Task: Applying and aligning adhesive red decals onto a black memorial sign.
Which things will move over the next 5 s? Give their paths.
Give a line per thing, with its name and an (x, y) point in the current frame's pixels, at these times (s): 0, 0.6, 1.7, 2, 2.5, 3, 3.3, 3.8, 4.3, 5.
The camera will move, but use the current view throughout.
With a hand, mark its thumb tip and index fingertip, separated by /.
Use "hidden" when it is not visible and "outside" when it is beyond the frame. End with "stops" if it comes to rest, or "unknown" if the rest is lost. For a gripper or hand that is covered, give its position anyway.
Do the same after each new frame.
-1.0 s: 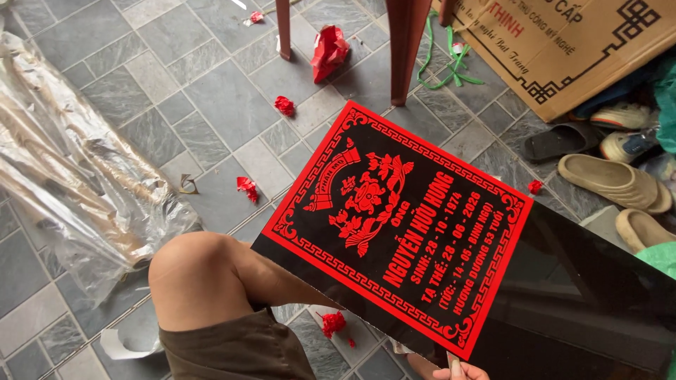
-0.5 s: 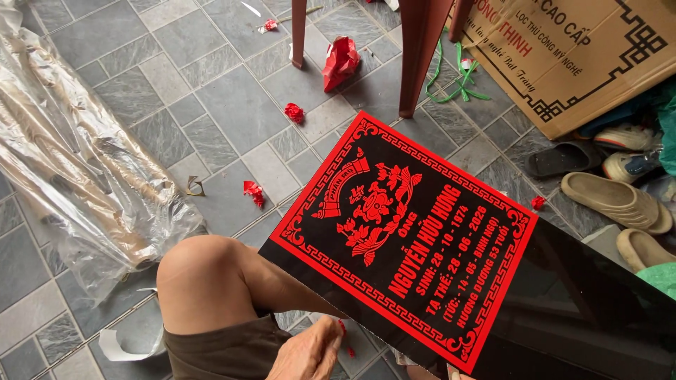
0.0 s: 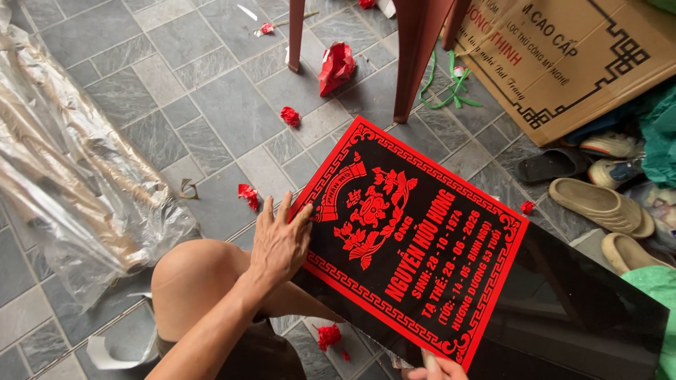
black memorial sign with red decal: (468, 281) (438, 258) (428, 256) (428, 255) (431, 255) (428, 255) (429, 250) stops
small metal craft blade: hidden (319, 206) (317, 205) (319, 211) (317, 207) (318, 207) (321, 207) (314, 212) (335, 183) (332, 182)
left hand: (308, 228)/(308, 203) (299, 211)/(302, 195) (296, 215)/(309, 195) (295, 213)/(307, 196) (295, 215)/(304, 196) (296, 214)/(309, 196) (299, 209)/(307, 191) (289, 192)/(290, 191) (306, 191)/(313, 175) (312, 191)/(323, 173)

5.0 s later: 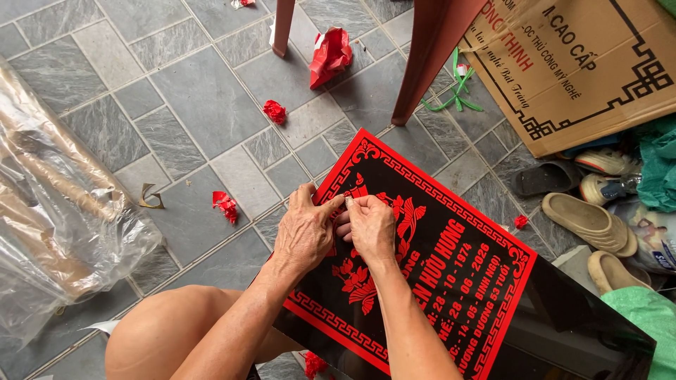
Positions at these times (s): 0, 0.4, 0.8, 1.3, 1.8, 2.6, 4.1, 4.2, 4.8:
black memorial sign with red decal: (468, 299) (475, 298) (477, 300) (488, 307) (468, 289) (477, 307) (452, 282) (451, 282) (493, 293)
small metal craft blade: (349, 202) (353, 208) (354, 209) (349, 260) (422, 358) outside (415, 379) (413, 379) outside
left hand: (328, 216)/(340, 193) (331, 216)/(343, 194) (327, 215)/(344, 192) (342, 249)/(332, 255) (178, 161)/(171, 176) outside/(362, 357) (334, 354)/(346, 338) (336, 353)/(347, 339) outside/(402, 362)
right hand: (348, 197)/(346, 207) (354, 199)/(347, 205) (356, 196)/(349, 202) (354, 260)/(345, 265) (430, 361)/(420, 359) outside outside outside outside

